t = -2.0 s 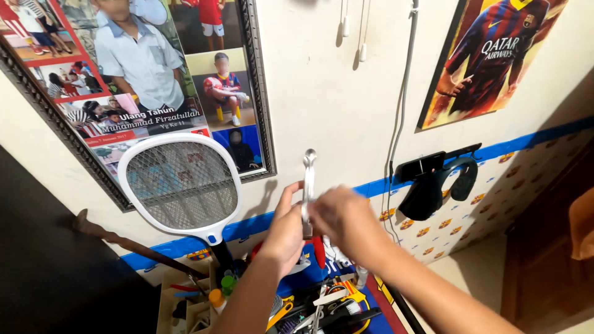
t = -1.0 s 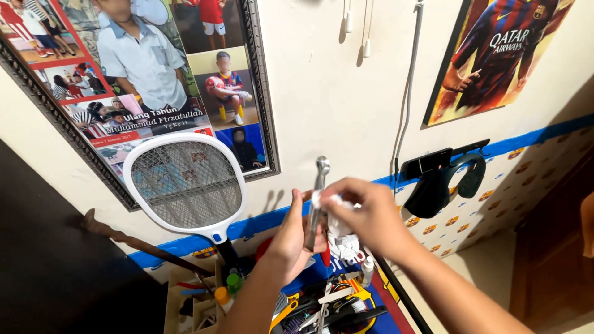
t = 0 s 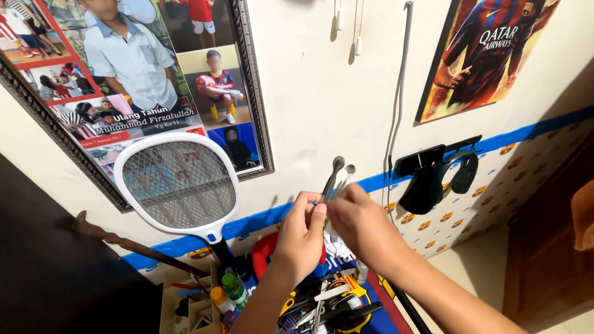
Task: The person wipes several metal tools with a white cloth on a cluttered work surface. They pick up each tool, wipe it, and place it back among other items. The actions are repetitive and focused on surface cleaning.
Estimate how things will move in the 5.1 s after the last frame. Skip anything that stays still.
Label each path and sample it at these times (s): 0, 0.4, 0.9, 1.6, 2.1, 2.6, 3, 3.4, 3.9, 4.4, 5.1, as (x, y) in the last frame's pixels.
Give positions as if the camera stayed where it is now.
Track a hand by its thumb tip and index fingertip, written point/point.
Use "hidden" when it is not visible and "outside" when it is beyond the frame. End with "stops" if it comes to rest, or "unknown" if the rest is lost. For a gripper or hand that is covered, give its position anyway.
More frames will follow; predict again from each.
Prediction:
metal tongs with round tips: (330, 188) (328, 191) (332, 192) (326, 196) (322, 198) (318, 198) (317, 198) (313, 199) (304, 194) (305, 199) (307, 200)
small white cloth: (333, 197) (331, 206) (328, 217) (350, 188) (330, 190) (322, 189) (325, 183) (314, 200) (294, 224) (306, 189) (308, 188)
left hand: (321, 207)/(326, 204) (319, 209)/(324, 202) (319, 206)/(327, 200) (314, 209)/(320, 207) (324, 208)/(324, 205) (306, 197)/(316, 200) (299, 197)/(309, 195) (283, 199)/(304, 190) (257, 197)/(289, 189) (268, 198)/(299, 196) (277, 198)/(305, 193)
right hand: (332, 217)/(325, 213) (341, 206)/(331, 203) (334, 217)/(323, 210) (353, 190)/(346, 184) (334, 199)/(327, 188) (328, 196)/(325, 189) (330, 194)/(327, 187) (326, 213)/(324, 203) (304, 234)/(301, 231) (317, 193)/(315, 190) (320, 194)/(318, 189)

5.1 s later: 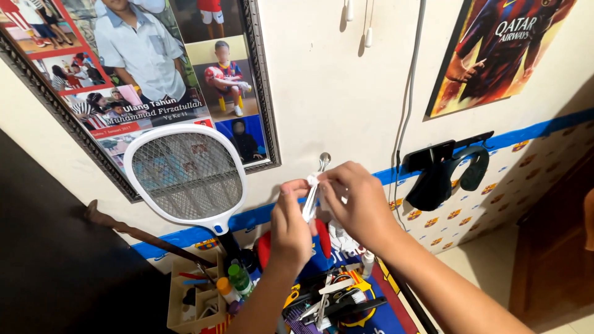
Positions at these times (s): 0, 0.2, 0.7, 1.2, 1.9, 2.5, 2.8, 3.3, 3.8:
metal tongs with round tips: (313, 192) (306, 185) (284, 185) (303, 187) (314, 202) (321, 218) (316, 219) (325, 213) (323, 210)
small white cloth: (315, 180) (315, 195) (315, 233) (320, 218) (306, 201) (338, 188) (348, 193) (324, 195) (354, 190)
left hand: (283, 189)/(311, 184) (290, 186)/(309, 178) (271, 176)/(294, 168) (287, 183)/(319, 180) (305, 203)/(321, 200) (307, 221)/(320, 230) (298, 218)/(312, 227) (322, 225)/(321, 220) (315, 223)/(314, 218)
right hand: (327, 186)/(324, 181) (311, 228)/(306, 219) (313, 233)/(307, 226) (318, 215)/(314, 206) (319, 212)/(313, 208) (340, 189)/(338, 186) (352, 190)/(346, 185) (336, 206)/(330, 200) (356, 186)/(352, 184)

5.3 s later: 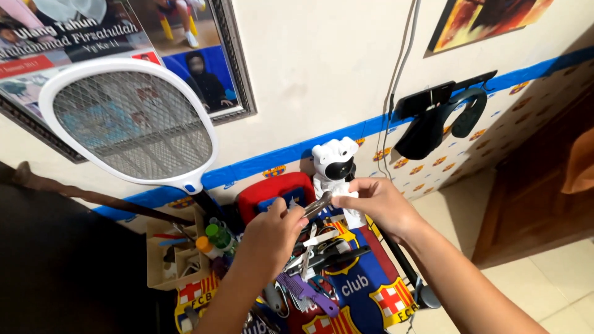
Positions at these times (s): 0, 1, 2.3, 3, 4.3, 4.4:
metal tongs with round tips: (314, 208) (318, 238) hidden hidden hidden hidden
small white cloth: (349, 206) (357, 240) (298, 255) (277, 283) (315, 275) (315, 275)
round metal scoop: hidden hidden (244, 315) (246, 314) (246, 262) (269, 250)
left hand: (303, 222)/(299, 217) (297, 260)/(303, 252) (208, 331)/(201, 306) (221, 318)/(230, 310) (238, 274)/(244, 271) (255, 252)/(268, 254)
right hand: (337, 203)/(342, 205) (349, 231)/(348, 235) (300, 251)/(296, 247) (276, 278)/(274, 278) (335, 255)/(332, 251) (343, 238)/(354, 230)

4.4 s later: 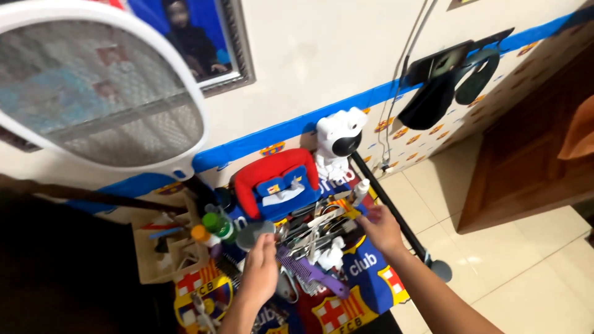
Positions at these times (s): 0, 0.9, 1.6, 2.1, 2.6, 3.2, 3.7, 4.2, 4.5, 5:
small white cloth: (330, 254) (330, 254) (330, 254) (330, 254) (330, 254) (335, 255) (343, 223) (307, 202) (288, 208) (300, 201)
round metal scoop: (280, 236) (324, 173) (332, 184) (335, 189) (315, 195) (294, 199) (306, 203) (309, 196) (305, 196) (296, 202)
small spray bottle with white nozzle: (359, 193) (388, 197) (360, 203) (357, 208) (372, 196) (367, 198) stops
left hand: (268, 240)/(280, 240) (317, 191)/(316, 183) (322, 197)/(320, 205) (323, 202)/(321, 210) (299, 210)/(310, 216) (300, 220)/(304, 222) (302, 224)/(303, 227) (303, 226)/(305, 225) (297, 224)/(299, 217) (284, 228)/(288, 231)
right hand: (358, 219)/(368, 209) (403, 172)/(373, 162) (360, 223)/(348, 170) (355, 227)/(344, 177) (370, 205)/(369, 185) (341, 245)/(350, 249) (348, 217)/(347, 210) (311, 215)/(307, 204) (306, 222)/(298, 209) (318, 218)/(300, 198)

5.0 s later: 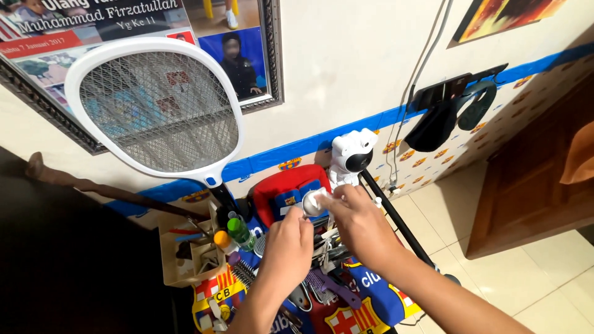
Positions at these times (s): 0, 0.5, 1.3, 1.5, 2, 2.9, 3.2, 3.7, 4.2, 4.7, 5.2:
small white cloth: (320, 197) (313, 207) (312, 202) (322, 201) (336, 212) (325, 190) (329, 191) (329, 192) (331, 195) (326, 185) (326, 192)
round metal scoop: (314, 203) (312, 204) (309, 202) (308, 206) (314, 203) (318, 199) (320, 199) (320, 197) (311, 189) (318, 194) (319, 193)
left hand: (304, 223)/(307, 227) (299, 222)/(303, 228) (297, 218)/(300, 226) (296, 224)/(298, 229) (300, 225)/(303, 215) (309, 215)/(317, 218) (310, 216)/(317, 216) (310, 213)/(316, 213) (300, 206)/(309, 206) (305, 210)/(310, 210) (307, 209)/(312, 209)
right hand: (334, 215)/(319, 197) (333, 233)/(307, 210) (334, 225)/(305, 206) (349, 222)/(320, 206) (347, 208)/(327, 197) (342, 215)/(320, 188) (351, 220)/(325, 192) (346, 215)/(325, 188) (347, 220)/(326, 194) (345, 208)/(321, 181) (345, 219)/(319, 192)

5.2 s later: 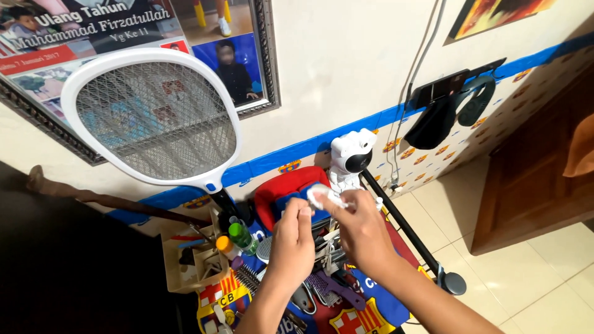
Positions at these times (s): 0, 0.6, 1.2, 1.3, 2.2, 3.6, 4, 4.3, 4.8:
small white cloth: (324, 196) (335, 226) (356, 270) (356, 270) (356, 270) (374, 243) (382, 197) (373, 198) (362, 201)
round metal scoop: (317, 197) (306, 196) (346, 221) (351, 228) (335, 234) hidden hidden hidden hidden
slim flat metal tool: hidden hidden (228, 303) (228, 303) (219, 312) (317, 206) (354, 198) (361, 202) (354, 205)
left hand: (305, 213)/(311, 213) (294, 210)/(300, 209) (342, 239)/(344, 232) (347, 244)/(347, 238) (234, 312)/(228, 329) (314, 232)/(324, 227) (344, 222)/(349, 220) (352, 218)/(355, 222) (344, 221)/(349, 222)
right hand: (345, 222)/(317, 196) (354, 228)/(333, 221) (360, 225)/(350, 232) (353, 226)/(345, 222) (339, 236)/(334, 236) (373, 241)/(370, 241) (373, 201)/(369, 192) (362, 198)/(360, 187) (356, 208)/(353, 194)

